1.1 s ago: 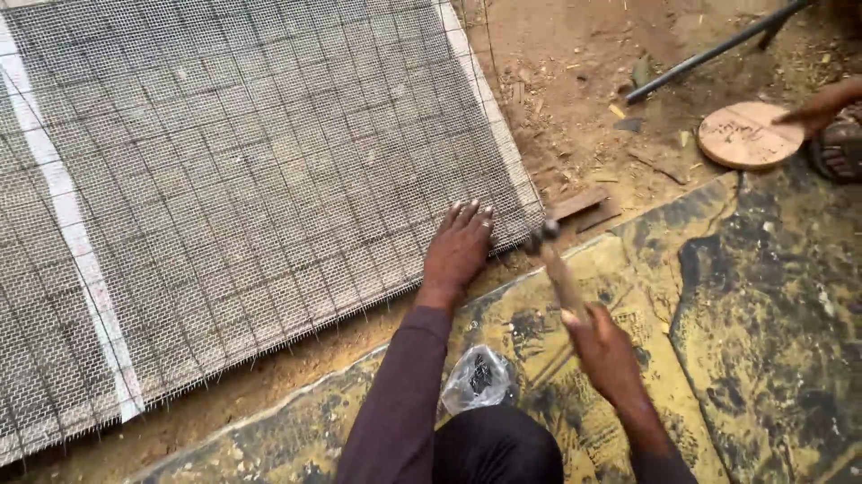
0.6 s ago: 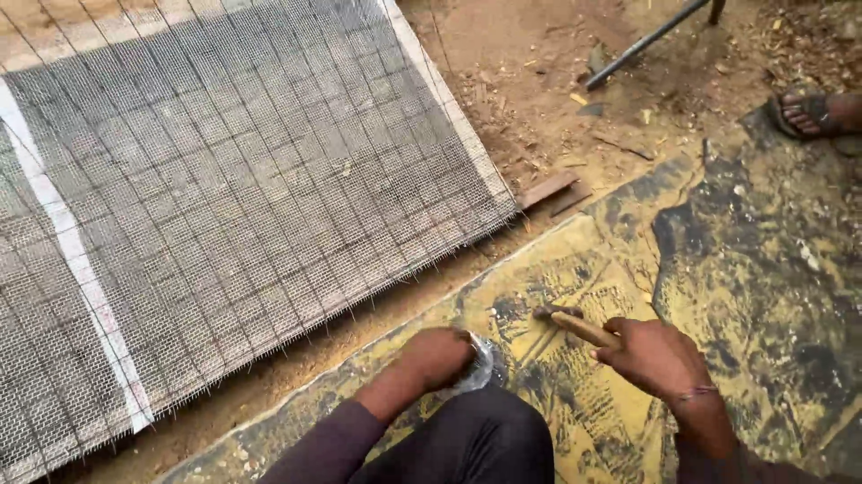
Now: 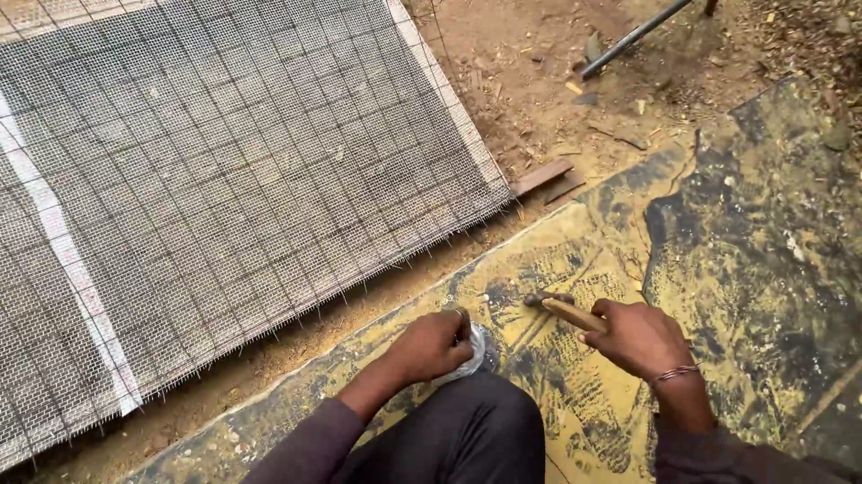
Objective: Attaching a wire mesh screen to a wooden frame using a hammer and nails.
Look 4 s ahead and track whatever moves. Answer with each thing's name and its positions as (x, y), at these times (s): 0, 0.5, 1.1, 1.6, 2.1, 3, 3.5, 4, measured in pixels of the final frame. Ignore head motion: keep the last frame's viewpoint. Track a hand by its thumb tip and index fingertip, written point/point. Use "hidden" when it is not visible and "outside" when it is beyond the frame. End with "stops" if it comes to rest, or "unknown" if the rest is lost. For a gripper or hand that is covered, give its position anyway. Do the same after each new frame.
ball-peen hammer with wooden handle: (568, 312) (572, 317) (579, 319) (588, 321) (589, 334) (584, 361) (581, 291) (526, 196)
left hand: (467, 351)/(460, 341) (464, 362)/(469, 359) (487, 205)/(487, 191) (496, 170)/(498, 168) (491, 171)/(494, 166) (487, 178)/(491, 170) (489, 179)/(478, 138) (490, 186)/(481, 148)
right hand: (583, 339)/(596, 322) (587, 342)/(593, 320) (597, 346)/(597, 322) (612, 348)/(615, 327) (618, 363)/(624, 340) (600, 404)/(612, 372) (575, 338)/(593, 303) (518, 235)/(543, 198)

